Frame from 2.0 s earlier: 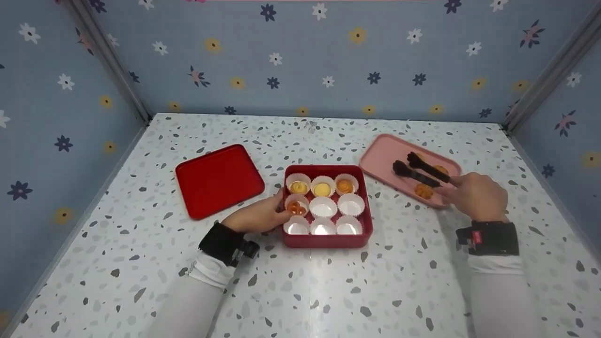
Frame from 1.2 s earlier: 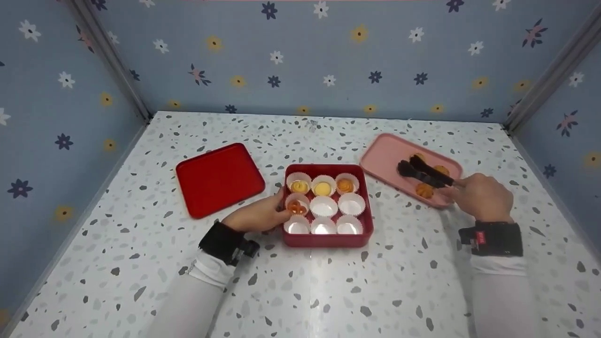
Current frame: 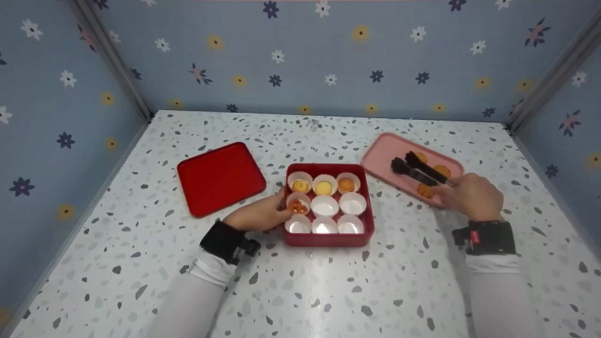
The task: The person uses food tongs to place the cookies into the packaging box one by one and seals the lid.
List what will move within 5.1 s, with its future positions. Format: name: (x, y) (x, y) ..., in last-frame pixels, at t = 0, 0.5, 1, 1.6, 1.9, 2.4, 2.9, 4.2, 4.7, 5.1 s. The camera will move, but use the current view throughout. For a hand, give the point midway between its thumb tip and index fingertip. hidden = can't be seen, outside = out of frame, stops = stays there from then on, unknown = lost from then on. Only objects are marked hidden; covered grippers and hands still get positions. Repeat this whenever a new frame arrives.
black food tongs: (424, 171) (425, 169) (402, 162) (350, 200) (350, 200) (351, 201) (359, 191) (437, 166) stops
right hand: (433, 182) (435, 178) (415, 172) (365, 201) (365, 202) (365, 203) (374, 195) (443, 176) stops

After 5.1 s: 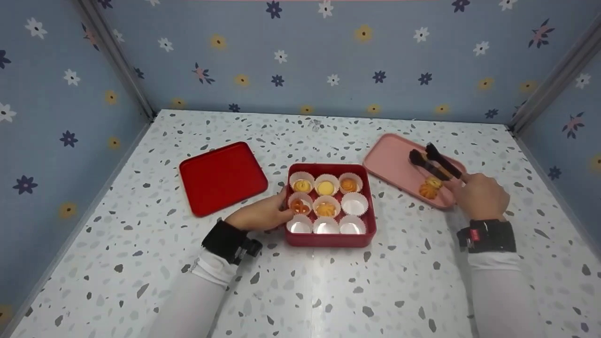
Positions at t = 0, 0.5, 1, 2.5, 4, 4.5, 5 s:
black food tongs: (439, 166) (439, 166) (434, 160) (380, 199) (451, 157) (457, 184) (457, 193)
round ridged orange cookie: (424, 156) (424, 154) (414, 148) (356, 197) (351, 206) stops
right hand: (446, 178) (449, 176) (443, 170) (395, 201) (466, 167) (470, 189) (469, 200)

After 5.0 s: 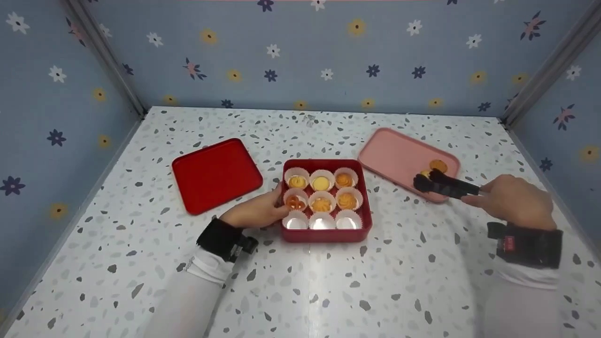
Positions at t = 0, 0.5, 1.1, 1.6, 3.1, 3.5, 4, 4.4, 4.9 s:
black food tongs: (452, 186) (445, 183) (438, 175) (425, 173) (419, 166) (418, 162) (414, 165) (416, 162) (420, 164)
orange-brown patterned cookie: hidden hidden (416, 167) (407, 166) (400, 157) hidden hidden hidden hidden
right hand: (463, 193) (455, 189) (448, 179) (437, 178) (430, 176) (430, 171) (425, 174) (427, 172) (430, 173)

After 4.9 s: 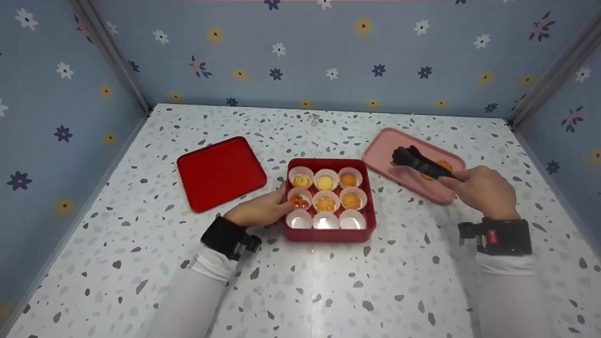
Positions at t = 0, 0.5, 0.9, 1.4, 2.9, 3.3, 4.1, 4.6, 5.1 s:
black food tongs: (425, 165) (425, 160) (397, 156) (331, 191) (306, 206) (307, 204) (314, 195) (314, 198) (318, 200)
right hand: (436, 174) (438, 165) (417, 165) (351, 184) (325, 186) (326, 184) (331, 185) (333, 186) (339, 189)

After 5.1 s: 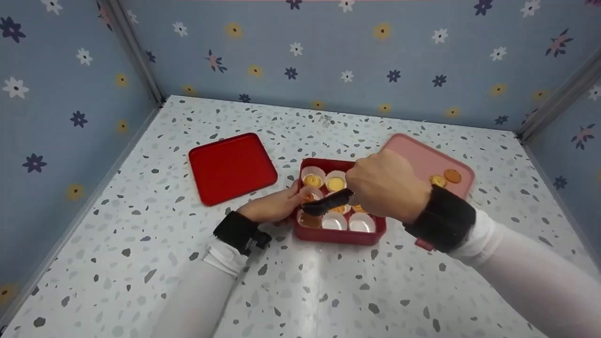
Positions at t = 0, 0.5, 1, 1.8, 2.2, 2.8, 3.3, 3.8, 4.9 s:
black food tongs: (332, 201) (331, 214) (332, 203) (392, 156) (447, 159) (459, 173) (456, 171) stops
right hand: (354, 191) (352, 206) (356, 196) (411, 158) (462, 166) (477, 169) (468, 166) (467, 162) (467, 159)

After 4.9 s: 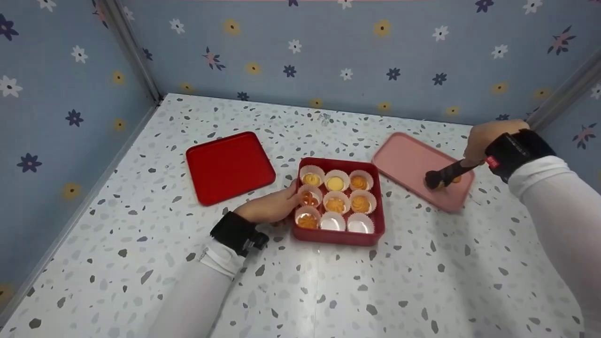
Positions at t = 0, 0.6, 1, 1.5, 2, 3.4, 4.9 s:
black food tongs: (452, 172) (396, 187) (352, 199) (348, 209) (347, 210) (487, 165) (477, 169)
yellow swirl cookie: (439, 179) (395, 195) (367, 205) (331, 217) (332, 224) stops

